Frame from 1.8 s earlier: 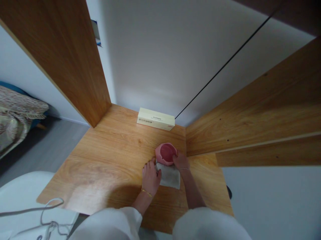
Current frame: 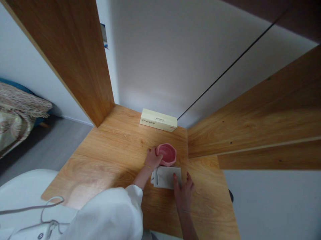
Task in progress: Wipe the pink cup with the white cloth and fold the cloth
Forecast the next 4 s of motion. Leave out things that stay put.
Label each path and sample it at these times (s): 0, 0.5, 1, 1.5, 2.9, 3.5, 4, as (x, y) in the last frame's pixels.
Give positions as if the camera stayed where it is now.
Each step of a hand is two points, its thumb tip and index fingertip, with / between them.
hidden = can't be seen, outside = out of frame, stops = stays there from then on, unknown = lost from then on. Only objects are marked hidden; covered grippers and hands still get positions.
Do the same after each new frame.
pink faceted cup: (166, 155) (128, 140) stops
white cloth: (166, 177) (127, 168) (117, 164) (116, 163) (116, 163) (122, 164) (152, 165)
left hand: (160, 154)/(157, 149) (122, 142)/(121, 141) (118, 140)/(119, 138) (128, 154)/(130, 146) (143, 176)/(149, 162) (117, 142)/(112, 137) (121, 145)/(118, 140)
right hand: (173, 176)/(183, 172) (136, 173)/(138, 168) (127, 169)/(131, 163) (149, 169)/(153, 158) (151, 170)/(153, 159) (131, 174)/(125, 169) (155, 172)/(156, 169)

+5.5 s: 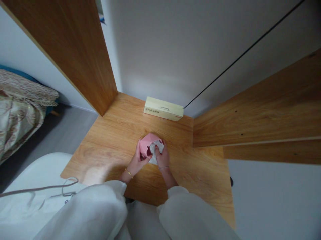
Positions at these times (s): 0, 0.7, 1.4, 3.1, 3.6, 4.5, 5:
white cloth: (156, 151) (157, 151) (156, 149) hidden (156, 164) (158, 164) (158, 162)
left hand: (152, 156)/(140, 138) (153, 156)/(141, 137) (151, 150)/(139, 135) (154, 153)/(144, 136) (151, 151)/(147, 136) (152, 149)/(147, 135) (152, 146)/(147, 136)

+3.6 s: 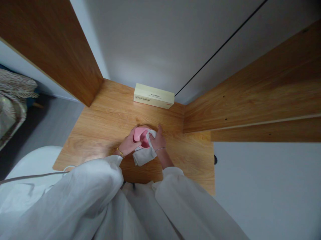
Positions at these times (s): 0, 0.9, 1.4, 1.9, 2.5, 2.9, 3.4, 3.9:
white cloth: (147, 151) (150, 151) (149, 150) (154, 145) (154, 145) (153, 146) (153, 147) (154, 144)
left hand: (142, 140)/(138, 126) (143, 138)/(138, 124) (143, 135)/(139, 126) (142, 135)/(138, 126) (140, 134)/(135, 126) (140, 137)/(134, 127) (140, 136)/(135, 126) (139, 133)/(136, 125)
right hand: (151, 134)/(158, 126) (152, 134)/(158, 125) (153, 132)/(160, 123) (152, 128)/(158, 115) (149, 129)/(152, 116) (149, 128)/(149, 117) (150, 129)/(152, 121) (150, 128)/(154, 120)

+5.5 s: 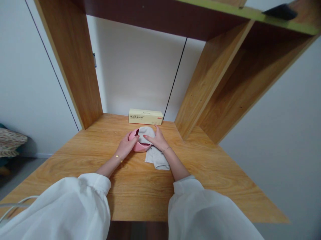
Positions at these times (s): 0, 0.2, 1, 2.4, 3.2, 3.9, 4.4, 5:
pink faceted cup: (140, 140) (142, 141) (143, 142) (140, 138) (148, 132) (170, 140) stops
white cloth: (154, 151) (157, 154) (157, 155) (156, 149) (154, 158) (156, 158) (159, 156) (165, 160)
left hand: (138, 136)/(137, 132) (141, 137)/(136, 128) (140, 143)/(138, 128) (140, 138)/(134, 136) unknown
right hand: (144, 136)/(154, 124) (147, 139)/(151, 129) (147, 136)/(153, 122) (155, 131)/(160, 124) (157, 131)/(154, 134) (179, 136)/(179, 138) (174, 165)/(175, 160) (203, 168)/(197, 171)

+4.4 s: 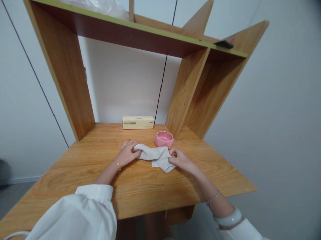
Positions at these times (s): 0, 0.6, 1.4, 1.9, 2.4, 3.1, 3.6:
white cloth: (156, 156) (161, 158) (164, 162) (152, 163) (145, 163) (164, 156) (170, 158)
left hand: (140, 152)/(140, 149) (145, 155)/(145, 149) (154, 170)/(167, 170) (137, 146)/(140, 140) (131, 145)/(133, 141) (133, 147)/(138, 145) (135, 149)/(139, 148)
right hand: (169, 161)/(170, 157) (193, 160)/(189, 163) (187, 159)/(189, 159) (156, 144)/(156, 141) (146, 174)/(145, 162) (163, 144)/(162, 141) (150, 142)/(150, 138)

